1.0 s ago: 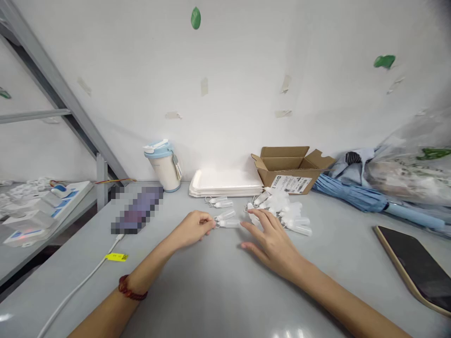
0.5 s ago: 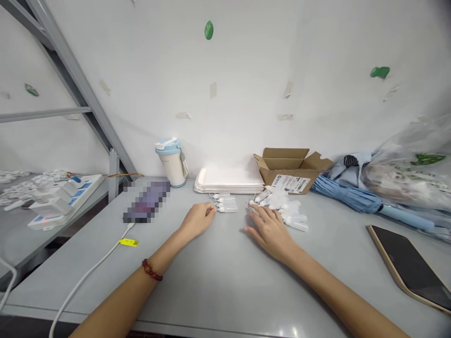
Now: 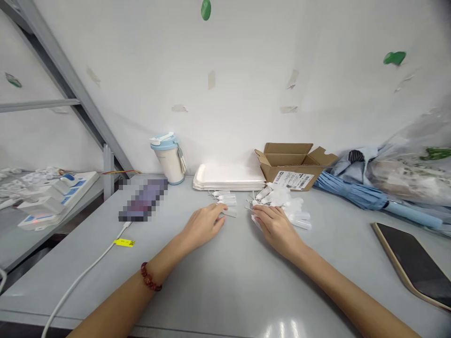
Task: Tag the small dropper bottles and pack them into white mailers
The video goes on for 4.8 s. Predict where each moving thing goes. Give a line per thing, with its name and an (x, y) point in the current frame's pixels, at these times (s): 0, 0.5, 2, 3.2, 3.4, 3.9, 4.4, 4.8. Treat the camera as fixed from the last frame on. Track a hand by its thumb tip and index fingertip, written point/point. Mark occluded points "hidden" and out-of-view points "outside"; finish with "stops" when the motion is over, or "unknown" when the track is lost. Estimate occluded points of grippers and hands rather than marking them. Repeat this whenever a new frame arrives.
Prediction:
small translucent dropper bottle: (262, 210) (255, 207) (249, 218) (249, 229) (248, 231) (249, 220) (248, 229) (252, 219)
left hand: (223, 217)/(227, 209) (222, 214)/(228, 201) (234, 220)/(239, 225) (235, 235)/(240, 246) (237, 237)/(240, 247) (238, 226)/(239, 235) (238, 232)/(233, 248) (241, 230)/(241, 232)
right hand: (258, 216)/(252, 214) (264, 208)/(261, 204) (259, 216)/(256, 215) (256, 225)/(249, 229) (256, 226)/(248, 231) (256, 219)/(253, 215) (256, 228)/(246, 227) (258, 222)/(249, 218)

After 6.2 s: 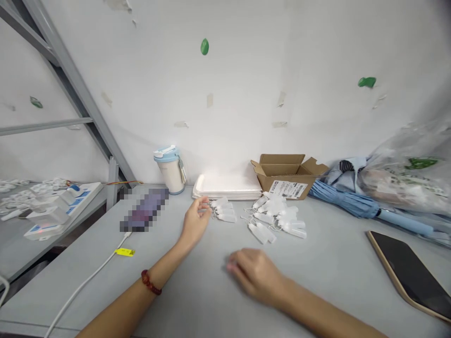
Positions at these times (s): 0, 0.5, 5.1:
left hand: (211, 209)/(209, 199) (338, 331)/(326, 306) (278, 277)/(281, 291)
right hand: (231, 271)/(228, 273) (161, 306)/(186, 289) unknown

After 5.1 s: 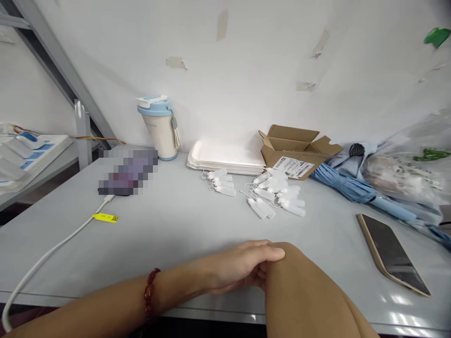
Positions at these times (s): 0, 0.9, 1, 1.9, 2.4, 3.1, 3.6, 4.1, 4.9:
left hand: (284, 252)/(283, 264) (279, 283)/(288, 282) (255, 249)/(262, 260) (239, 206)/(241, 211) (234, 196)/(236, 202) (236, 206)/(236, 216) (235, 207)/(236, 218) (234, 208)/(235, 219) (240, 206)/(238, 217)

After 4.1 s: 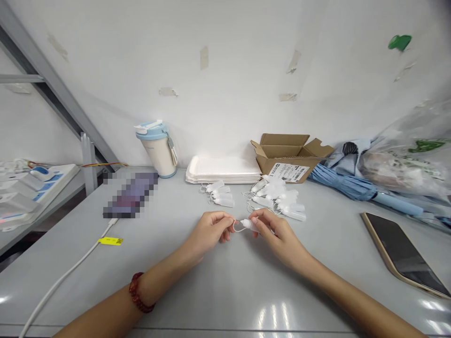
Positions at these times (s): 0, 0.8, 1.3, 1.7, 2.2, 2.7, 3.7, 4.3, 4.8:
left hand: (233, 220)/(235, 231) (238, 217)/(237, 229) (241, 221)/(240, 233) (236, 224)/(236, 232) (236, 223)/(235, 230) (235, 224)/(230, 231) (236, 225)/(233, 231) (239, 229)/(235, 237) (239, 229)/(238, 224)
right hand: (253, 219)/(249, 224) (255, 218)/(250, 222) (253, 218)/(249, 226) (256, 218)/(251, 227) (254, 220)/(249, 229) (254, 221)/(250, 230) (251, 223)/(247, 231) (253, 229)/(247, 233) (255, 224)/(250, 226)

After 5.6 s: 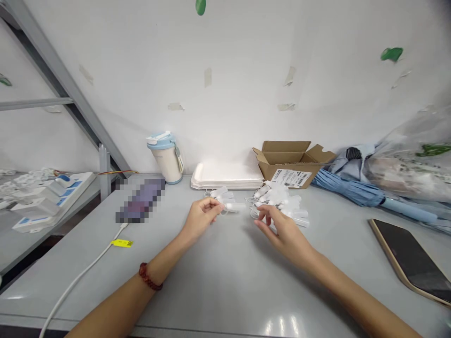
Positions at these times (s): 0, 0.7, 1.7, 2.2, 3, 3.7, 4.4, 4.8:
small translucent dropper bottle: (266, 218) (266, 218) (260, 223) (254, 230) (253, 230) (252, 230) (249, 239) (248, 237)
left hand: (226, 206)/(224, 210) (210, 198)/(210, 193) (235, 222)/(238, 215) (238, 225)/(240, 229) (240, 225)/(241, 232) (241, 225)/(240, 234) (238, 235)/(239, 246) (240, 235)/(239, 244)
right hand: (259, 223)/(257, 212) (265, 223)/(261, 217) (259, 222)/(254, 224) (255, 224)/(250, 230) (255, 223)/(249, 228) (253, 224)/(247, 230) (250, 232)/(245, 239) (249, 231)/(244, 238)

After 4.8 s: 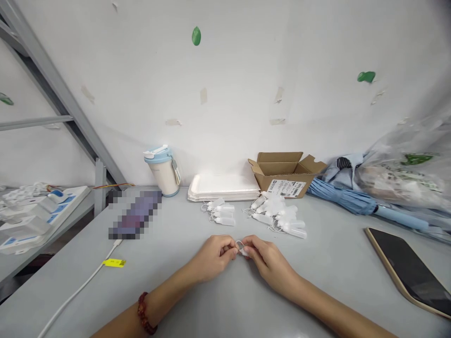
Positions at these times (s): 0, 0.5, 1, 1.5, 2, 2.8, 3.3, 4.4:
small translucent dropper bottle: (245, 252) (246, 246) (246, 252) (246, 250) (231, 223) (226, 222) stops
left hand: (237, 250)/(237, 259) (237, 245)/(237, 251) (236, 249)/(238, 259) (239, 247)/(237, 260) (219, 217)/(220, 227) (210, 206)/(211, 200) (213, 215)/(213, 208) (230, 225)/(231, 218)
right hand: (247, 245)/(242, 252) (247, 239)/(242, 243) (247, 244)/(241, 250) (248, 242)/(242, 242) (266, 219)/(263, 217) (264, 224)/(262, 221) (270, 225)/(263, 218) (263, 223)/(257, 219)

